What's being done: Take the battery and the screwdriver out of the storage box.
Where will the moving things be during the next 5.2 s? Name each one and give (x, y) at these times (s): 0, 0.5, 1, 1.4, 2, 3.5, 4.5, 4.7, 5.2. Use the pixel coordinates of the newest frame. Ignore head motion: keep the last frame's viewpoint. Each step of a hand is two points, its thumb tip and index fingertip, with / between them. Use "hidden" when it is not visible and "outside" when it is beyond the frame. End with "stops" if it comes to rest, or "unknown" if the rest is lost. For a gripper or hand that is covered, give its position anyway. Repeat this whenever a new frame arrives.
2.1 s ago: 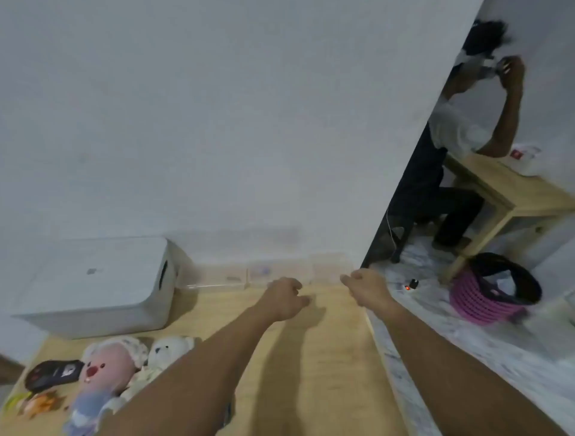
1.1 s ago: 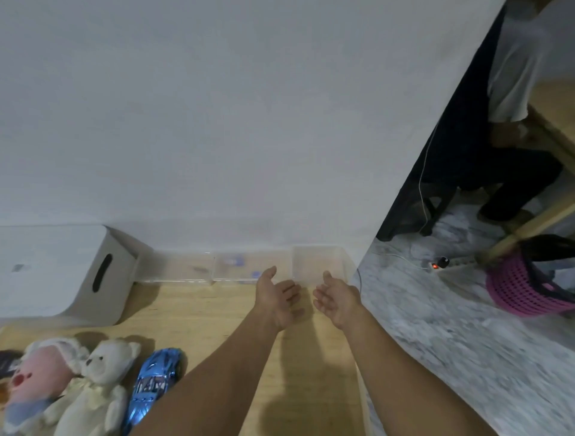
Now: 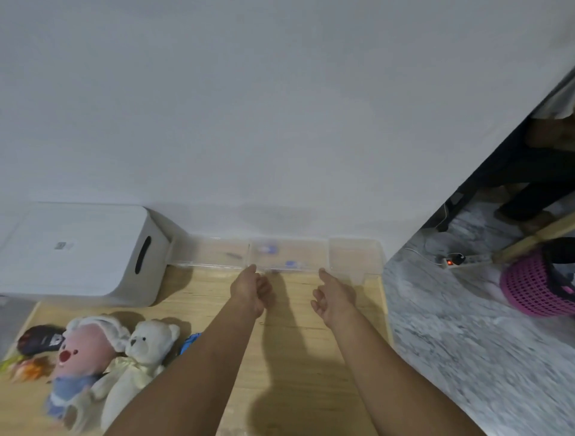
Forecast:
small black screwdriver: (234, 255) (234, 255) (234, 255) (234, 255) (234, 255) (234, 255) hidden hidden (222, 270)
left hand: (257, 267)/(263, 275) (261, 263)/(264, 270) (262, 258)/(263, 270) (212, 262)/(219, 274) (187, 262)/(190, 264) (188, 289)/(180, 252) (192, 290)/(179, 253) stops
right hand: (317, 269)/(318, 280) (309, 267)/(302, 275) (310, 259)/(304, 268) (279, 264)/(279, 271) (225, 263)/(223, 271) (222, 242)/(219, 257) (231, 250)/(228, 245) (220, 255)/(220, 249) (224, 268)/(221, 266)

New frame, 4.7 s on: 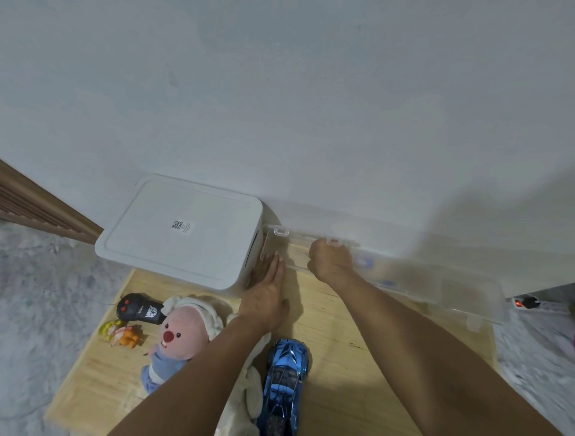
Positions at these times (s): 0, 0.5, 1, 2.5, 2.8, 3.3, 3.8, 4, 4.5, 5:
small black screwdriver: hidden (320, 279) (342, 317) (364, 331) stops
clear plastic storage box: (302, 250) (308, 258) (309, 264) (333, 263) stops
left hand: (286, 292)/(278, 251) (287, 295)/(280, 252) (293, 289)/(289, 263) (353, 314)/(362, 272) (357, 308)/(363, 257) (360, 308)/(362, 253) (355, 309)/(357, 256) (355, 309)/(357, 255) (348, 311)/(352, 255) (344, 310)/(360, 257)
right hand: (316, 261)/(314, 253) (324, 278)/(319, 274) (346, 317)/(342, 318) (399, 293)/(385, 278) (393, 286)/(388, 287) (392, 284)/(378, 284) (392, 282)/(397, 291) (386, 282)/(384, 289) (375, 277)/(368, 286) (377, 278)/(367, 278)

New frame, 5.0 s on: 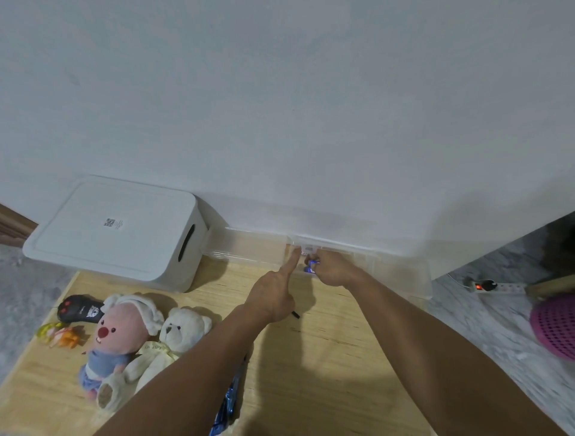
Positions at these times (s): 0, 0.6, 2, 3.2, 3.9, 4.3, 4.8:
blue AA battery: (308, 269) (318, 289) (308, 310) stops
blue AA battery: (313, 263) (330, 284) (322, 297) stops
blue AA battery: (307, 253) (307, 253) (306, 254) (316, 258) (331, 293) (330, 292) (326, 293)
left hand: (281, 296)/(295, 245) (282, 265)/(293, 226) (289, 266)/(293, 226) (288, 265)/(293, 228) (286, 284)/(286, 276) (284, 292)/(293, 275) (265, 309)/(271, 285)
right hand: (315, 265)/(307, 265) (328, 284)/(322, 272) (324, 265)/(315, 255) (316, 257)/(315, 259) (340, 293)/(335, 293) (343, 292)/(344, 277) (327, 302)/(323, 291)

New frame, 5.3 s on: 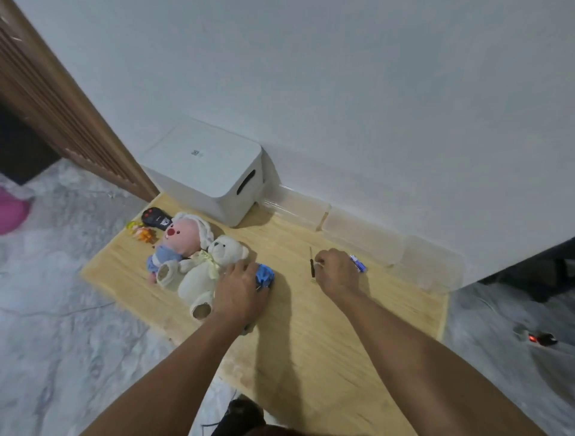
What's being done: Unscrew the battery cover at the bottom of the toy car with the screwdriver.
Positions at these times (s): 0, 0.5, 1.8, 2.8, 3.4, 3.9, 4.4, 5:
blue toy car: (259, 286) (255, 286) (270, 275) (271, 260) (280, 231) (286, 223) stops
small black screwdriver: (312, 265) (309, 272) (316, 268) (318, 237) (312, 186) (306, 173) (305, 171) (297, 172)
black battery cover: hidden hidden hidden (274, 256) (281, 227) (287, 219) stops
left hand: (263, 294)/(253, 275) (252, 291)/(246, 269) (274, 287)/(260, 261) (263, 251)/(273, 251) (275, 219)/(270, 205) (279, 203)/(263, 174) stops
right hand: (322, 264)/(318, 260) (314, 258)/(314, 255) (330, 274)/(320, 281) (321, 234)/(324, 225) (310, 190)/(316, 172) (308, 173)/(312, 162) (306, 172)/(309, 162) (299, 173)/(299, 163)

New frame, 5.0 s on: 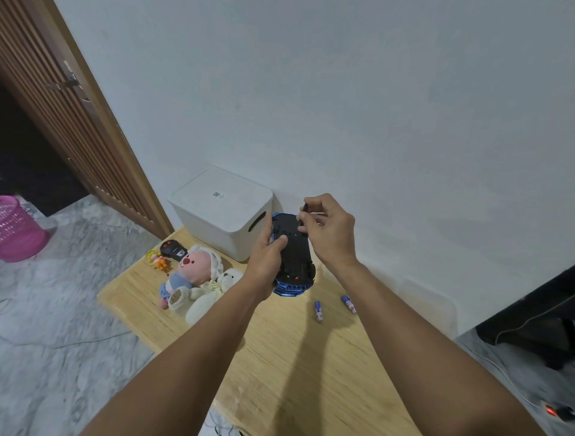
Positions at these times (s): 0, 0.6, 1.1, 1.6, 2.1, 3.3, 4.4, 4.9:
blue toy car: (292, 254) (291, 256) (293, 256) (294, 256) (296, 255) (295, 256) (274, 304) (274, 310)
black battery cover: (294, 250) (293, 251) (295, 252) (296, 251) (298, 250) (297, 251) (277, 300) (276, 306)
left hand: (287, 235)/(273, 211) (284, 237)/(278, 212) (285, 237)/(277, 212) (288, 234)/(282, 211) (289, 233)/(283, 211) (288, 235)/(281, 212) (269, 288)/(263, 264) (269, 293)/(262, 271)
right hand: (304, 213)/(304, 205) (305, 214)/(304, 206) (306, 210)/(302, 197) (302, 208)/(302, 192) (303, 208)/(300, 193) (315, 216)/(303, 212) (320, 317)/(318, 318) (328, 334)/(321, 335)

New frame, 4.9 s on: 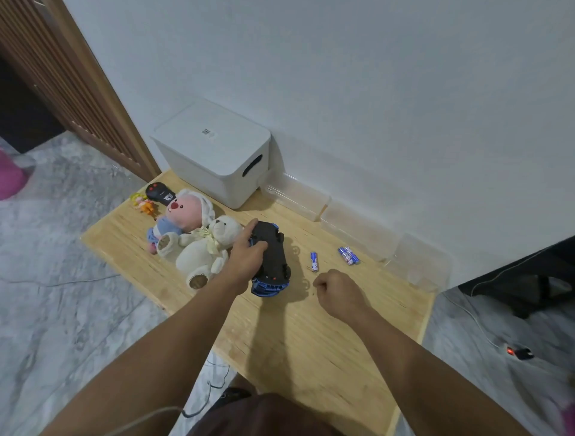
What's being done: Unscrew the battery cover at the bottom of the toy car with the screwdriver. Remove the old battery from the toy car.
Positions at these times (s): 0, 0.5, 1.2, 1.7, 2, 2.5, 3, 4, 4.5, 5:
blue toy car: (269, 260) (273, 262) (282, 266) (280, 270) (267, 261) (261, 258) (263, 260) (280, 257) (280, 252) (281, 247)
black battery cover: (271, 255) (274, 257) (281, 260) (280, 247) (298, 243) (291, 271) (291, 270) hidden hidden hidden
blue AA battery: hidden hidden hidden hidden (267, 250) (260, 247) (261, 249) (278, 244) (303, 240) hidden
left hand: (264, 242)/(257, 219) (257, 252)/(261, 224) (268, 256)/(277, 226) (267, 259)/(276, 229) (255, 249)/(258, 223) (247, 249)/(249, 221) (248, 257)/(249, 223) (274, 260)/(265, 217) (268, 264)/(264, 214) (271, 262)/(264, 207)
right hand: (323, 284)/(315, 285) (318, 286)/(329, 279) (289, 253)/(280, 242) (292, 258)/(290, 248) (306, 243)/(311, 237) (297, 268)/(300, 266) (300, 252)/(295, 248) (285, 236)/(290, 241) (294, 228)/(290, 230) (289, 238)/(288, 236)

